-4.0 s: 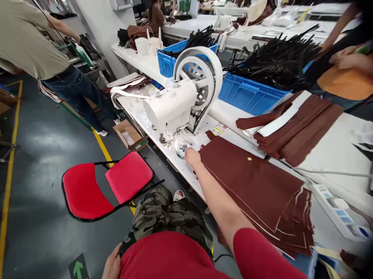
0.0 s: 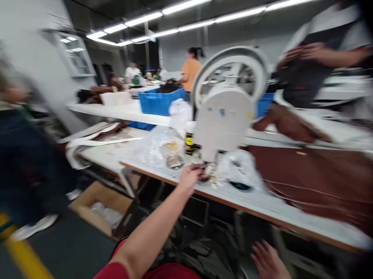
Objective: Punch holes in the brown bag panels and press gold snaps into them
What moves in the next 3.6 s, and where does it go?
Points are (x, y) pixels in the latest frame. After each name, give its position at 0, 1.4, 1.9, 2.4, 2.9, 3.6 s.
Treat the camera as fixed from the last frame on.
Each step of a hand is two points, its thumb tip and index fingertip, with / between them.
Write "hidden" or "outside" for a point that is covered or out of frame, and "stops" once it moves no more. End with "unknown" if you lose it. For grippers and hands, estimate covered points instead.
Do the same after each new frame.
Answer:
brown bag panel: (315, 174) (200, 246) (198, 195) (196, 215) (198, 213) (198, 201)
left hand: (205, 170)/(204, 167) (174, 223)/(178, 216) (193, 205)/(191, 199) (187, 196)/(187, 191) (190, 177)/(190, 183) (190, 168)/(189, 168)

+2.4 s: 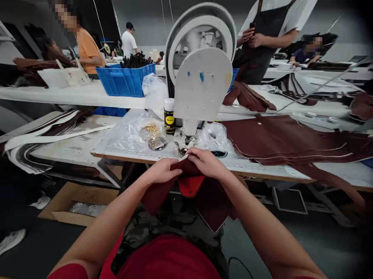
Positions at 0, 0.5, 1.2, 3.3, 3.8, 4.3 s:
brown bag panel: (189, 186) (191, 177) (191, 161) (80, 142) (83, 143) (83, 143)
left hand: (182, 170)/(181, 166) (182, 153)/(182, 159) (181, 145)/(179, 146) (92, 154)/(88, 151) (101, 149)/(91, 146) (144, 130)/(144, 130)
right hand: (189, 157)/(185, 157) (191, 149)/(189, 154) (191, 142)/(193, 141) unknown

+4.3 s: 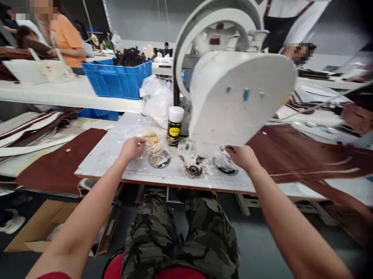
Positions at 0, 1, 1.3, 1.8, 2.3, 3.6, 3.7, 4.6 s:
brown bag panel: (309, 150) (309, 150) (309, 150) (309, 150) (298, 152) (223, 235) (219, 230) (194, 197)
small gold snap: hidden (152, 139) (197, 165) (199, 164) (202, 164) hidden hidden hidden
left hand: (146, 144)/(146, 144) (154, 141)/(153, 142) (198, 165)/(197, 165) (203, 165)/(199, 164) (201, 167)/(199, 164) (220, 221)/(220, 210) (218, 216)/(213, 211) (190, 163)/(187, 164)

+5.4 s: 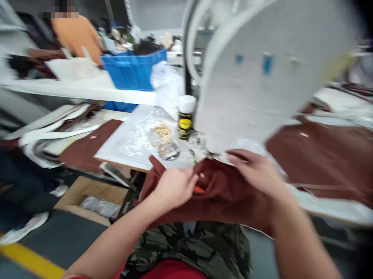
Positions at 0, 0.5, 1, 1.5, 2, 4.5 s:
brown bag panel: (210, 194) (90, 122) (91, 144) stops
brown bag panel: (329, 155) (329, 155) (329, 155) (329, 155) (329, 155) outside
small gold snap: hidden hidden hidden (164, 133) (204, 158) hidden
left hand: (194, 172)/(189, 176) (45, 98)/(47, 102) (159, 135)/(160, 134) (164, 134)/(165, 136) (207, 160)/(205, 157) unknown

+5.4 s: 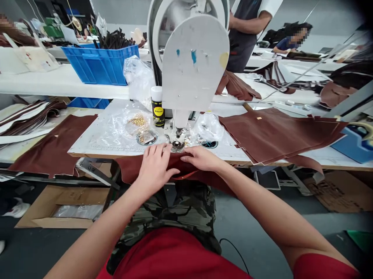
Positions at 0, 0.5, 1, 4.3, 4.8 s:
brown bag panel: (181, 170) (187, 161) (185, 160) (59, 140) (59, 140)
left hand: (180, 171)/(178, 160) (172, 141)/(170, 144) (173, 140)/(171, 141) (137, 123)/(138, 124) (139, 121)/(137, 123)
right hand: (183, 158)/(181, 161) (180, 137)/(179, 140) (181, 137)/(180, 138) (213, 124)/(216, 125) (178, 142)/(175, 141)

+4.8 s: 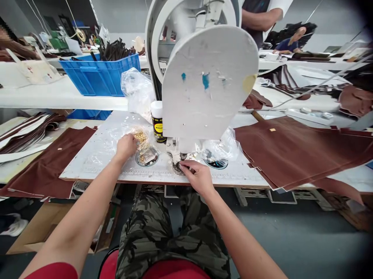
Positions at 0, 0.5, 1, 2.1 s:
brown bag panel: (300, 149) (300, 149) (300, 149) (312, 149)
left hand: (137, 138)/(135, 141) (184, 159)/(181, 159) (177, 158)/(174, 156) (208, 178)/(203, 175)
right hand: (181, 167)/(178, 165) (218, 170)/(216, 165) (184, 172)/(179, 163) (277, 151)/(274, 152)

